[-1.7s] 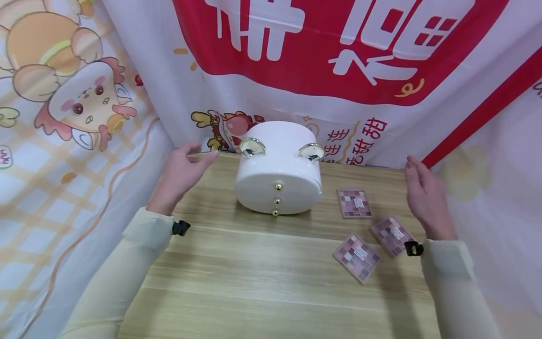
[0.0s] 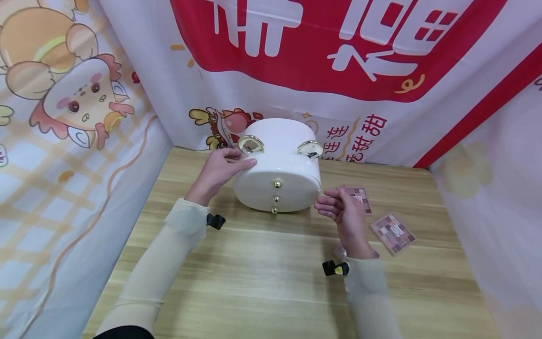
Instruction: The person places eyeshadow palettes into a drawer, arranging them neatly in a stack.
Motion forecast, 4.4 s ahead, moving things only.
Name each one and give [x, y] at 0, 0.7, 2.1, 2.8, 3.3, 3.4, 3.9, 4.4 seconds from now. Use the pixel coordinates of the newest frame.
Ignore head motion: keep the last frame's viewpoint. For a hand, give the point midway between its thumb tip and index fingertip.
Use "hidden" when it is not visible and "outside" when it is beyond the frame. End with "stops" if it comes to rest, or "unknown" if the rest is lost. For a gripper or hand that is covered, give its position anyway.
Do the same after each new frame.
white drawer with gold knob: [278, 182] [278, 182] [277, 184] [277, 194] [276, 200] stops
right hand: [329, 188] [290, 192] [270, 195] [269, 214] [268, 224] [268, 224] [267, 228] [267, 224]

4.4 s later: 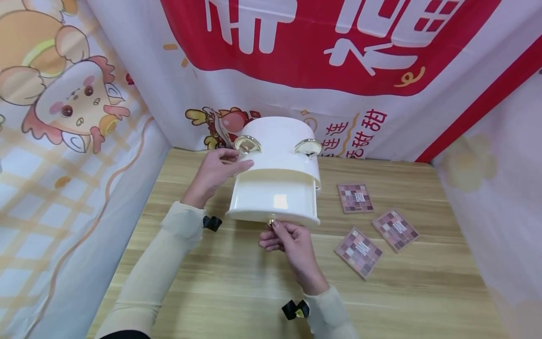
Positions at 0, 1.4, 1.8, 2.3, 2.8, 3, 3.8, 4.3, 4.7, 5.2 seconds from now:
right hand: [265, 224] [271, 241] [286, 246] [312, 243] [332, 245] [340, 246] [359, 258] [361, 263] [363, 259] [371, 251]

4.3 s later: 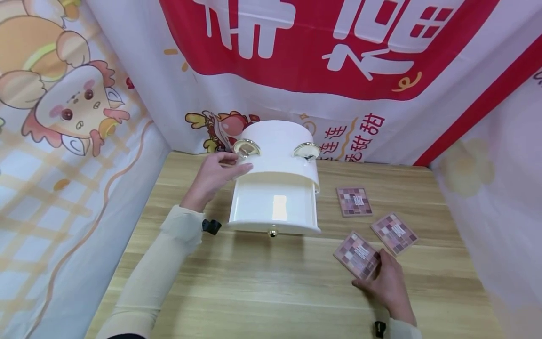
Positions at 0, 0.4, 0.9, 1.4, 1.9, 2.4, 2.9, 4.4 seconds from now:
pink eyeshadow palette: [357, 256] [358, 255] [361, 247] [361, 236] [358, 228] [341, 221] [318, 212] [269, 196]
right hand: [360, 267] [361, 262] [369, 254] [372, 243] [370, 235] [353, 225] [331, 215] [280, 193]

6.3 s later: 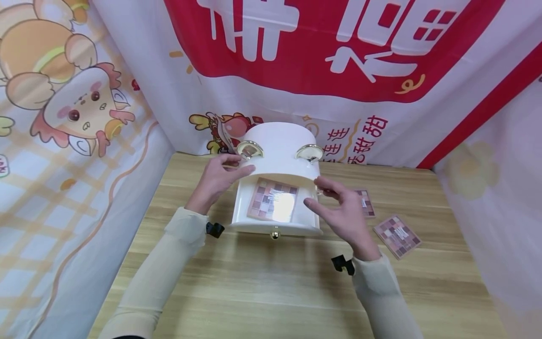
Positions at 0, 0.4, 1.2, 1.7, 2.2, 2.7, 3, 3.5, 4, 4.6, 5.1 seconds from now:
pink eyeshadow palette: [397, 236] [397, 236] [397, 236] [397, 236] [397, 236] [395, 235] [396, 235] [397, 236] [400, 233] [400, 225] [398, 218]
right hand: [306, 191] [326, 192] [358, 203] [379, 211] [391, 226] [397, 240] [396, 244] [399, 245] [405, 240] [408, 229] [405, 222]

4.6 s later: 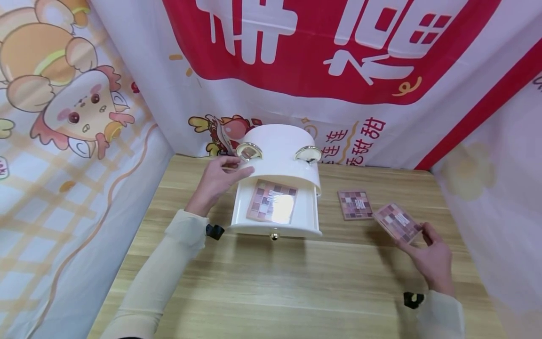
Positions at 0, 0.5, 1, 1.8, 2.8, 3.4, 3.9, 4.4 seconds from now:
pink eyeshadow palette: [397, 224] [394, 216] [384, 208] [363, 204] [324, 204] [299, 204] [285, 201] [277, 200]
right hand: [406, 230] [403, 222] [395, 216] [373, 212] [334, 209] [312, 205] [298, 202] [288, 200]

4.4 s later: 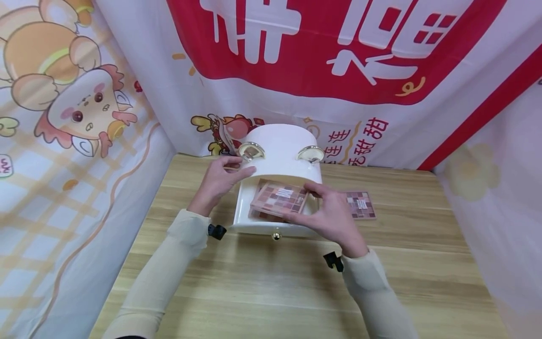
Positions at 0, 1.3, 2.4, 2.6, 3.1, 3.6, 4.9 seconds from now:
right hand: [290, 200] [307, 191] [344, 189] [347, 190] [354, 195] [359, 200] [353, 216]

